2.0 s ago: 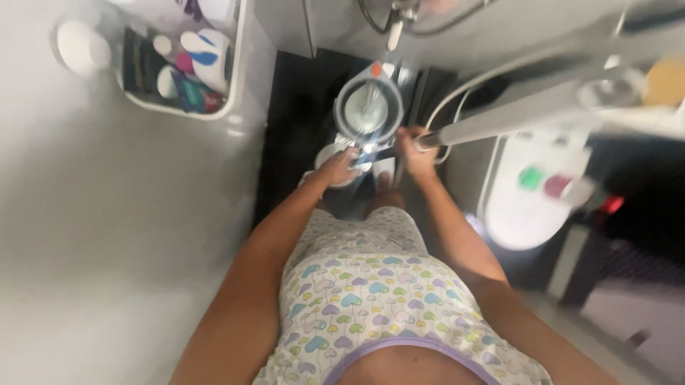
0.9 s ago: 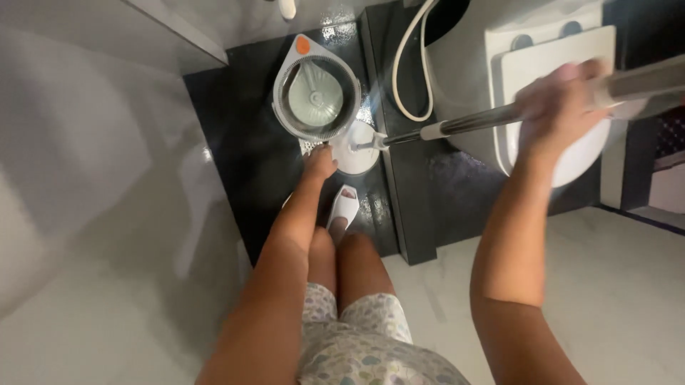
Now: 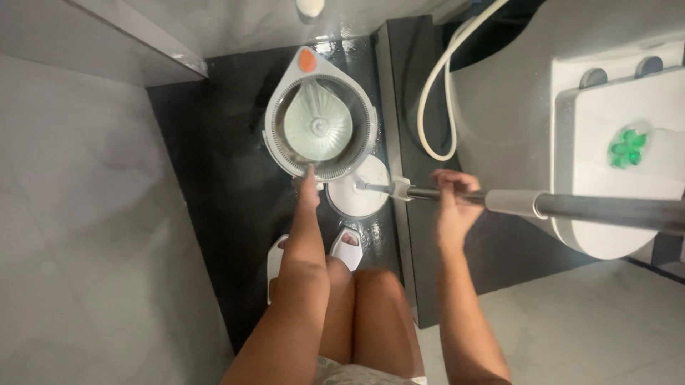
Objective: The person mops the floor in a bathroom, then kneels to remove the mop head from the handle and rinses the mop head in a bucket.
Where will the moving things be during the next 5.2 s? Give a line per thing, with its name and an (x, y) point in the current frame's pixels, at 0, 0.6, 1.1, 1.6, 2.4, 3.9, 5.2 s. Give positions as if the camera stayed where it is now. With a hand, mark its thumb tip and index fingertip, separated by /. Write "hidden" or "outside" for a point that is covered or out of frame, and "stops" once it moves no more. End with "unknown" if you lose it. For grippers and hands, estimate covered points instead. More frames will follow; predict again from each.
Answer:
spin mop with steel pole and round white head: (471, 198) (487, 205) (479, 212) (472, 197) (635, 274) outside (540, 363)
grey mop bucket with orange cap: (319, 122) (320, 116) (285, 157) (227, 217) (225, 225) stops
left hand: (311, 160)/(301, 165) (335, 174)/(313, 156) (284, 176)/(274, 166) (210, 254)/(206, 240) outside/(676, 313) (372, 269)/(344, 262) (415, 206)/(408, 215)
right hand: (444, 176)/(449, 177) (446, 191)/(440, 189) (444, 195)/(440, 193) (436, 185)/(432, 179) (490, 232)/(490, 211) outside unknown

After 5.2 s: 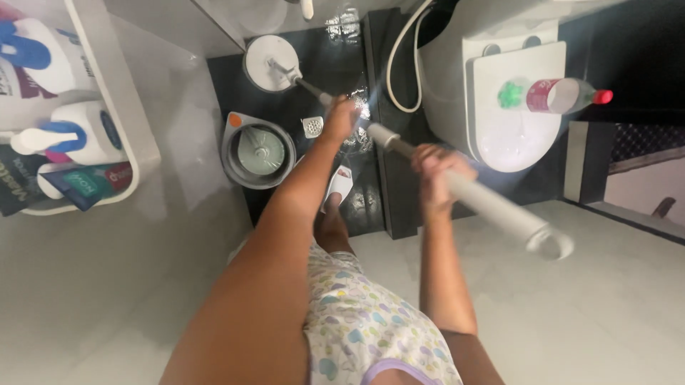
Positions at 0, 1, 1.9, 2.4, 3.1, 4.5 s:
spin mop with steel pole and round white head: (369, 128) (375, 173) (437, 211) (406, 192) (444, 296) (434, 289)
left hand: (355, 106)/(353, 111) (355, 162)/(354, 157) (418, 199)/(414, 200) (375, 171)/(378, 168) (416, 276)/(422, 273) (410, 268)/(411, 269)
right hand: (432, 160)/(437, 174) (441, 217)/(442, 228) (529, 264)/(523, 279) (469, 254)/(467, 264) (522, 367)/(514, 383) (504, 349)/(497, 364)

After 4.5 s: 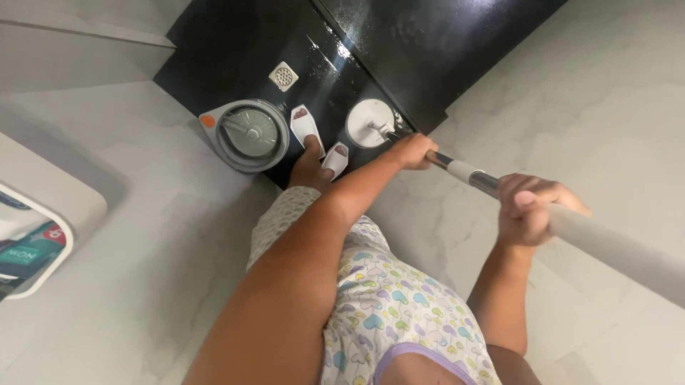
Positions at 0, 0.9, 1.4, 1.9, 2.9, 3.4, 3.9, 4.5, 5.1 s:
spin mop with steel pole and round white head: (447, 165) (274, 25) outside outside (234, 4) (252, 7) outside outside outside
left hand: (428, 158)/(430, 158) (290, 26)/(282, 32) (222, 11)/outside (247, 7)/outside (255, 85)/(246, 82) (246, 71)/(238, 69) (248, 70)/(248, 81) (250, 74)/(254, 80) (236, 83)/(240, 81)
right hand: (528, 188)/(528, 209) outside/(323, 11) outside outside (227, 27)/(223, 8) (242, 34)/(240, 27) (253, 27)/(250, 23) (270, 2)/outside outside

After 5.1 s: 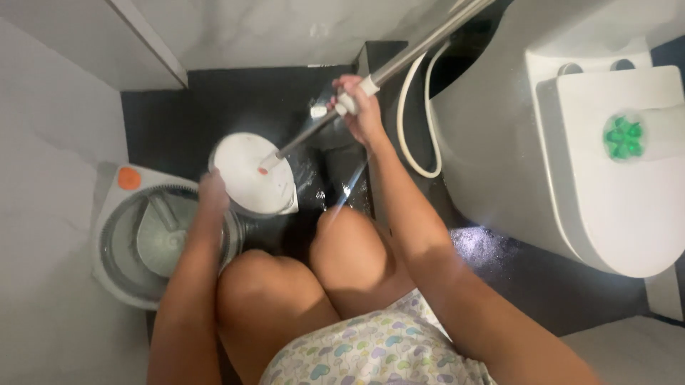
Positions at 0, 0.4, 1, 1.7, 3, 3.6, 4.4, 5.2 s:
spin mop with steel pole and round white head: (391, 71) (355, 70) (348, 64) (345, 72) (327, 81) (299, 94) (294, 121) (293, 116)
round grey cloth mop pad: hidden (176, 165) (156, 176) (155, 177) hidden hidden hidden hidden
left hand: (215, 164)/(223, 167) (186, 169)/(196, 166) (157, 180)/(171, 167) (169, 171)/(177, 164) (127, 208)/(132, 200) (64, 248)/(76, 238) (79, 280)/(87, 267) (230, 179)/(211, 180)
right hand: (350, 86)/(345, 81) (335, 61)/(327, 68) (267, 127)/(274, 115) (189, 214)/(190, 177) (341, 66)/(344, 46) (274, 104)/(272, 102) (246, 160)/(225, 145) (242, 156)/(248, 131)

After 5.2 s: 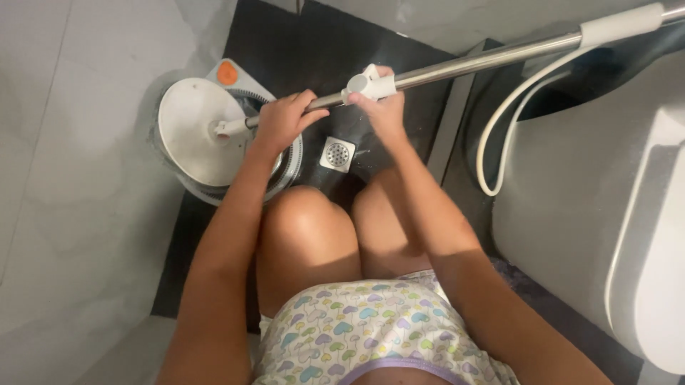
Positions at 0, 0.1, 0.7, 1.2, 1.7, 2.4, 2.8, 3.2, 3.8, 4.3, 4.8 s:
spin mop with steel pole and round white head: (412, 78) (419, 79) (414, 80) (416, 85) (433, 65) (441, 22) outside (460, 45) (455, 47) (439, 26) (462, 104)
left hand: (328, 111)/(310, 105) (326, 114)/(311, 109) (326, 115)/(306, 108) (331, 121)/(311, 114) (380, 109)/(366, 71) (377, 85)/(361, 44) (493, 40)/outside (436, 99)/(423, 66) (439, 87)/(419, 65) (406, 56)/(392, 27) (400, 88)/(403, 62)
right hand: (347, 95)/(363, 75) (399, 80)/(404, 59) (648, 38)/(622, 1) (673, 26)/(616, 15) outside outside unknown

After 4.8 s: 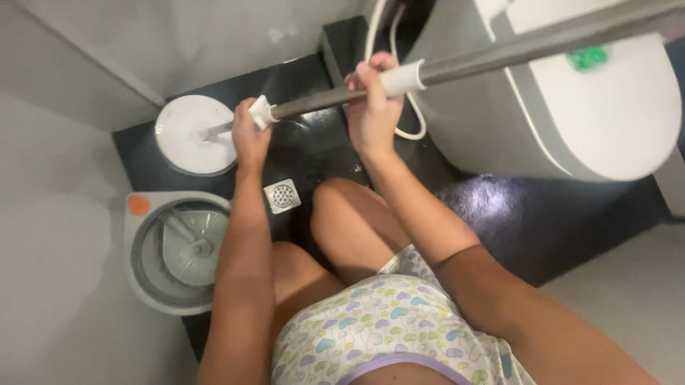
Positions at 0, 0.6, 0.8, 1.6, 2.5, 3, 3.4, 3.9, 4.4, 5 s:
spin mop with steel pole and round white head: (316, 102) (376, 145) (387, 170) (402, 184) (329, 160) (390, 174) (403, 180) (311, 148) (365, 156) (312, 143)
round grey cloth mop pad: hidden hidden hidden (171, 136) (220, 131) (250, 127) (254, 129) (248, 133) (223, 106) (236, 128)
left hand: (272, 119)/(255, 100) (287, 147)/(294, 125) (300, 158)/(312, 140) (216, 144)/(189, 144) (212, 104)/(207, 111) (227, 99)/(238, 99) (227, 107)/(238, 101) (211, 110)/(223, 111) (247, 122)/(244, 123) (233, 128)/(237, 123)
right hand: (363, 69)/(374, 60) (314, 156)/(317, 130) (329, 164)/(335, 154) (352, 183)/(352, 174) (259, 139)/(264, 112) (243, 116)/(242, 113) (243, 112)/(249, 116) (250, 96)/(254, 99) (249, 122)/(256, 118) (264, 87)/(269, 90)

